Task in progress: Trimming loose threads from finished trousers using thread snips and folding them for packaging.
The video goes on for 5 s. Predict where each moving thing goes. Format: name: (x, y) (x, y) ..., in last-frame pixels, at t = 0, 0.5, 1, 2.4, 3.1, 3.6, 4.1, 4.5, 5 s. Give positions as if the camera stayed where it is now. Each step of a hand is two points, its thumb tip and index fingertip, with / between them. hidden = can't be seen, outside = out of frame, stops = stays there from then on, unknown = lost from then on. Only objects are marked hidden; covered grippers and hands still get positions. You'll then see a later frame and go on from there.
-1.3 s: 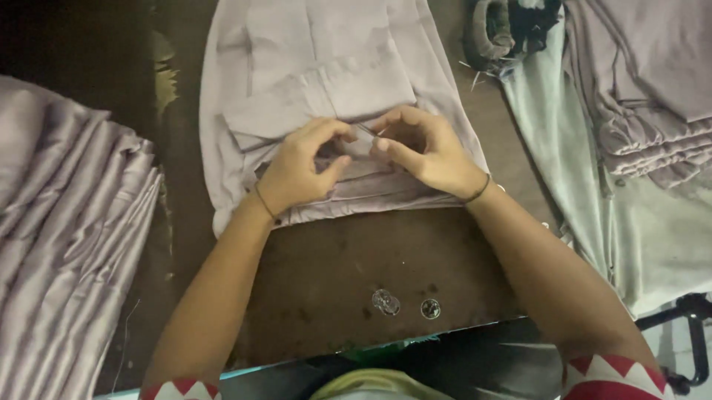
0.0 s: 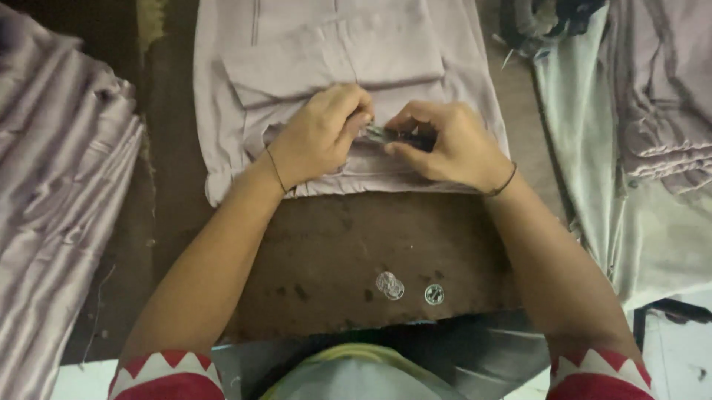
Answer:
black thread snips: (400, 137) (394, 137) (397, 137) (421, 119) (467, 135) (459, 135) (464, 111) (461, 119) (467, 111)
pale pink trousers: (343, 73) (341, 75) (339, 62) (343, 50) (343, 50) (345, 48) (339, 55) (336, 64) (338, 66)
left hand: (372, 116)/(370, 113) (366, 116)/(365, 119) (371, 120)/(369, 117) (308, 77)/(315, 75) (364, 196)/(363, 161) (382, 167)/(377, 147) (406, 132)/(414, 123) (421, 148)/(415, 131) (417, 123)/(411, 118)
right hand: (390, 147)/(386, 126) (384, 150)/(386, 134) (387, 149)/(379, 132) (400, 134)/(395, 109) (440, 171)/(440, 146) (445, 160)/(438, 140) (451, 128)/(463, 144) (442, 134)/(449, 147) (449, 127)/(452, 139)

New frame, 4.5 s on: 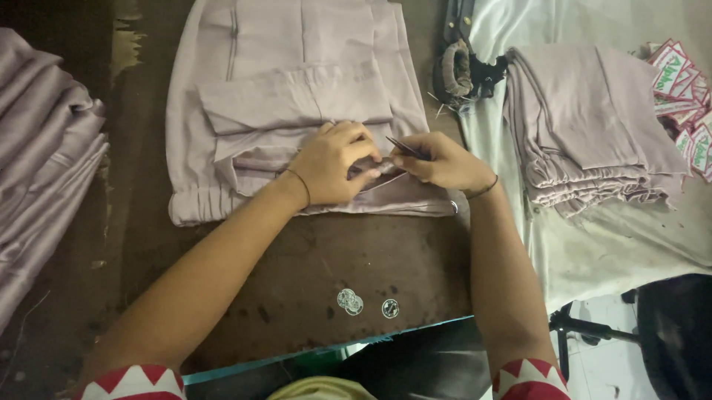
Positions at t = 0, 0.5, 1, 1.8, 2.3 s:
black thread snips: (408, 150) (412, 144) (424, 124) (399, 156) (398, 156)
left hand: (376, 175)/(371, 160) (372, 153)/(367, 150) (368, 143)/(372, 117) (363, 133)/(367, 122) (362, 132)/(366, 121)
right hand: (393, 162)/(400, 172) (399, 156)/(401, 166) (398, 134)/(389, 119) (385, 169)/(385, 144) (383, 168)/(382, 146)

